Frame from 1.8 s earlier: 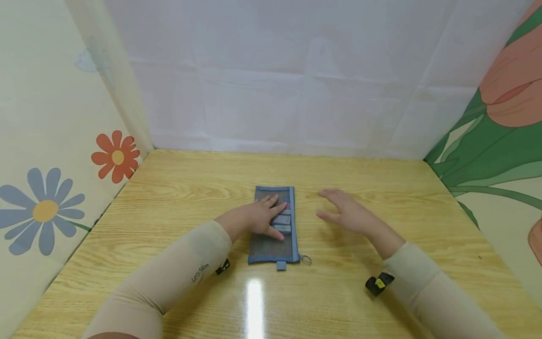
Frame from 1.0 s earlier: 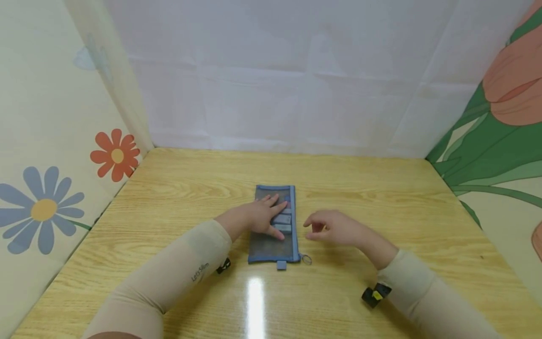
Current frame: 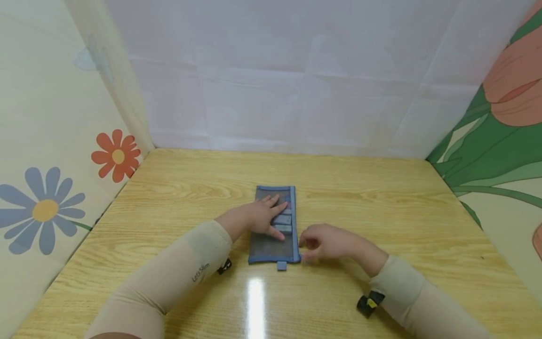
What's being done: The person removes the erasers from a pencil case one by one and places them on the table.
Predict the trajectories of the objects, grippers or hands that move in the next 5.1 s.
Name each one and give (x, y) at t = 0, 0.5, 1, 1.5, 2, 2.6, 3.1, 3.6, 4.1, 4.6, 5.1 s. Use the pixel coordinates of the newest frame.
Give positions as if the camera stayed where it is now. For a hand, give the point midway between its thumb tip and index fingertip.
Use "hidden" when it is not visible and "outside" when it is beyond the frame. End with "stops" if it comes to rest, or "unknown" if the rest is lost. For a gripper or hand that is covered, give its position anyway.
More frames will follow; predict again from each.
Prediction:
right hand: (291, 254) (293, 258) (294, 257) (294, 255) (293, 258) (294, 256) (295, 251) (296, 249) (295, 243) (295, 236) (297, 229)

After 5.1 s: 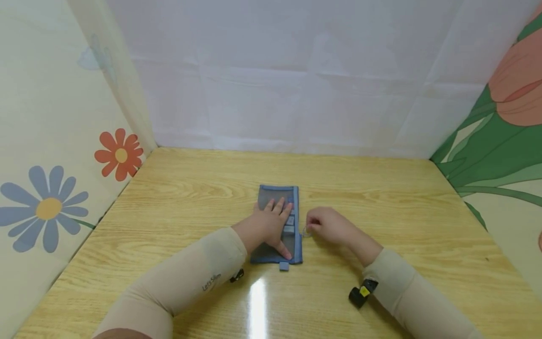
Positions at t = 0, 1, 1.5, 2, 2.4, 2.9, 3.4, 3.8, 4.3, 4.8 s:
right hand: (298, 228) (297, 222) (299, 221) (299, 217) (298, 212) (298, 204) (297, 199) (299, 197) (301, 192) (302, 190)

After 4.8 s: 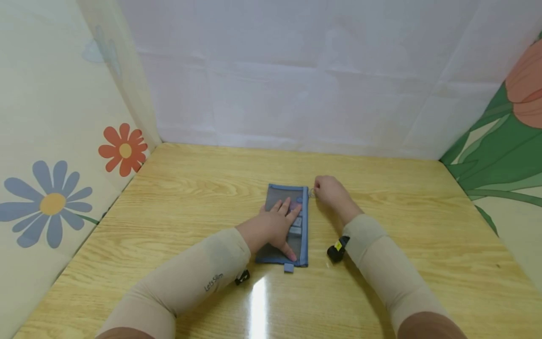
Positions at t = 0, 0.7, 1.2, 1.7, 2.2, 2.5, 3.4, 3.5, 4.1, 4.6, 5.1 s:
right hand: (307, 190) (309, 187) (309, 190) (306, 193) (308, 193) (310, 193) (311, 200) (311, 201) (311, 203) stops

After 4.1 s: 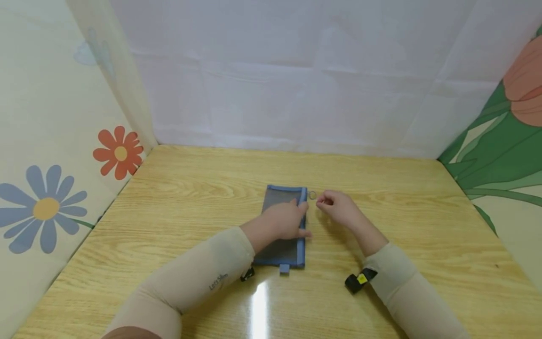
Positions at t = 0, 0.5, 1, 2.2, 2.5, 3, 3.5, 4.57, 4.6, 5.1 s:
pale green eraser: (293, 232) (293, 232) (293, 232) (293, 232) (293, 232) (292, 229) (294, 228) (307, 213) (307, 213) (317, 204)
left hand: (300, 219) (288, 211) (285, 204) (274, 213) (275, 213) (275, 213) (275, 214) (277, 218) stops
right hand: (308, 204) (308, 205) (305, 208) (294, 222) (291, 226) (291, 231) (293, 228) (306, 214) (307, 213) (315, 206)

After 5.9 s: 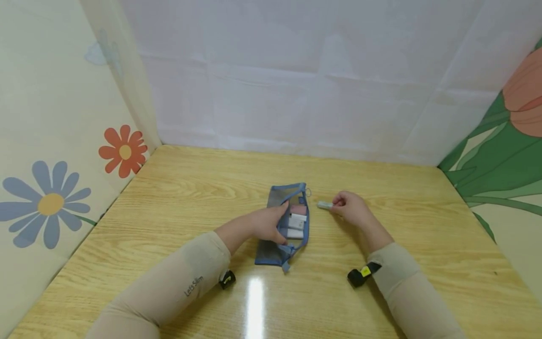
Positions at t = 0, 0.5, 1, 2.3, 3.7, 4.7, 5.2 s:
right hand: (324, 207) (323, 206) (323, 206) (297, 220) (292, 226) (290, 226) (297, 219)

